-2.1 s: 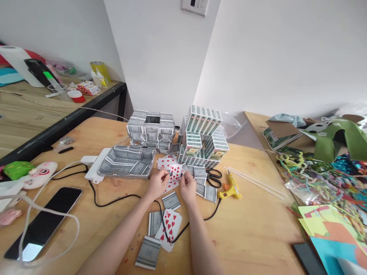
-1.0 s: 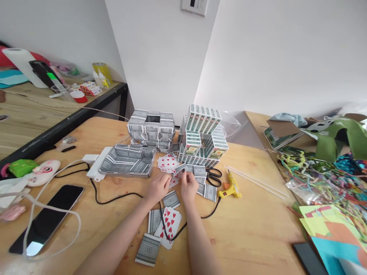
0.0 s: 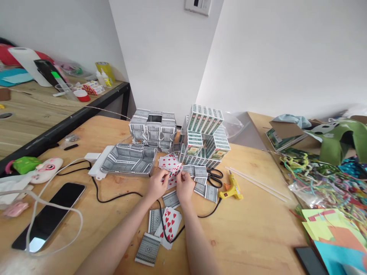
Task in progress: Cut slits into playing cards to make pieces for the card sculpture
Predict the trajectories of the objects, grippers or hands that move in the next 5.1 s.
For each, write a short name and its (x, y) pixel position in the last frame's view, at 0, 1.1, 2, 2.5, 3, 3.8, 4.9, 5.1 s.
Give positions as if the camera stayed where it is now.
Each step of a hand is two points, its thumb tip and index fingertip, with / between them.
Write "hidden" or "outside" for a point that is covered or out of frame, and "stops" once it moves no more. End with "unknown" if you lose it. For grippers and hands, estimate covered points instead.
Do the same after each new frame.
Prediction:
red diamond playing card: (175, 170) (173, 170) (174, 176) (174, 177) (173, 178) (171, 179) stops
left hand: (168, 176)/(169, 179) (167, 174)/(167, 176) (170, 176)/(166, 183) (170, 176)/(170, 178) (169, 175)/(170, 173) (168, 174)/(170, 171) (166, 174)/(169, 175) (166, 174)/(170, 175)

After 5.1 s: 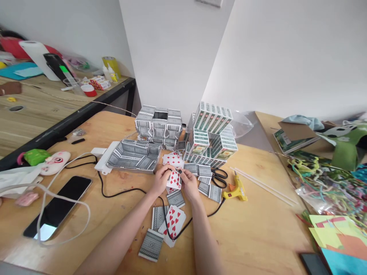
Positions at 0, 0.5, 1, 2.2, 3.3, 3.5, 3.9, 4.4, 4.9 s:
red diamond playing card: (174, 180) (174, 176) (174, 175) (177, 173) (176, 171) (175, 173) (174, 174) (173, 175) (172, 178)

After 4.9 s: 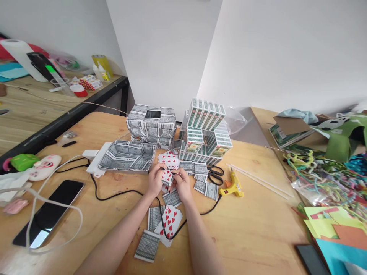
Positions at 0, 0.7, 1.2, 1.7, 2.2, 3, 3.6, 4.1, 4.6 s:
right hand: (173, 174)/(173, 173) (173, 174)/(167, 182) (174, 174)/(170, 178) (173, 174)/(170, 182) (172, 172)/(171, 184) (171, 175)/(165, 175) stops

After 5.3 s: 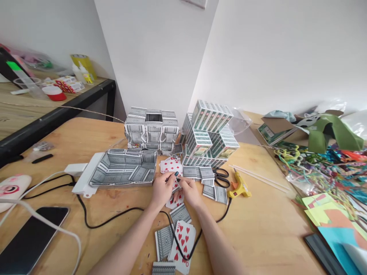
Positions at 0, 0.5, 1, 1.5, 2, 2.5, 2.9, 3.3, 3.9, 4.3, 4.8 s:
red diamond playing card: (176, 183) (176, 184) (176, 181) (180, 178) (180, 179) (179, 179) (179, 179) (178, 179) (178, 178) stops
left hand: (175, 175)/(178, 175) (176, 176)/(179, 177) (174, 174)/(176, 174) (177, 176)/(178, 177) (176, 176)/(176, 178) (173, 177)/(178, 172) (174, 177)/(177, 175) (172, 177)/(176, 173) (173, 178)/(176, 173) (174, 179)/(175, 169) (173, 180)/(174, 166)
right hand: (178, 182)/(171, 184) (178, 186)/(170, 185) (180, 182)/(172, 182) (185, 175)/(183, 176) (185, 176)/(183, 178) (186, 177)/(182, 174) (186, 176)/(182, 175) (186, 175)/(182, 176) (183, 176)/(182, 176) (183, 176)/(183, 173) (184, 176)/(182, 173)

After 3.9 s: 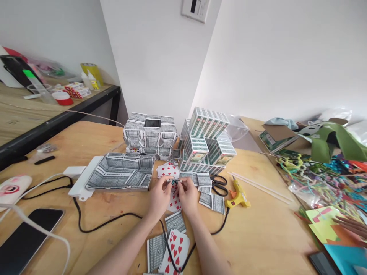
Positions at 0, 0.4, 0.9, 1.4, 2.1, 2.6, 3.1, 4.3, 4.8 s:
red diamond playing card: (174, 184) (176, 181) (174, 182) (174, 186) (175, 184) (180, 179) (181, 184) (178, 183) (177, 183)
left hand: (170, 184)/(172, 179) (170, 185)/(172, 174) (169, 186)/(171, 172) (168, 182)/(173, 177) (170, 182)/(174, 175) (170, 181)/(170, 176) (181, 192)/(183, 186) (170, 191)/(179, 175) (170, 190)/(178, 175)
right hand: (179, 182)/(179, 183) (179, 182)/(180, 179) (181, 183)/(179, 179) (179, 184)/(176, 190) (178, 182)/(178, 184) (192, 177)/(191, 174) (187, 178)/(188, 174) (182, 180)/(182, 174) (180, 181)/(180, 173)

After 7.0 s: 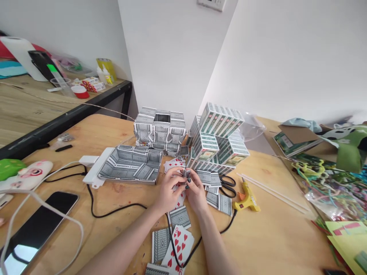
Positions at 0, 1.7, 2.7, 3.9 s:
left hand: (183, 184)/(187, 184) (174, 172)/(179, 167) (189, 187)/(188, 171) (181, 186)/(185, 170)
right hand: (188, 181)/(189, 170) (181, 185)/(188, 169) (197, 180)/(197, 167) (191, 177)/(188, 175)

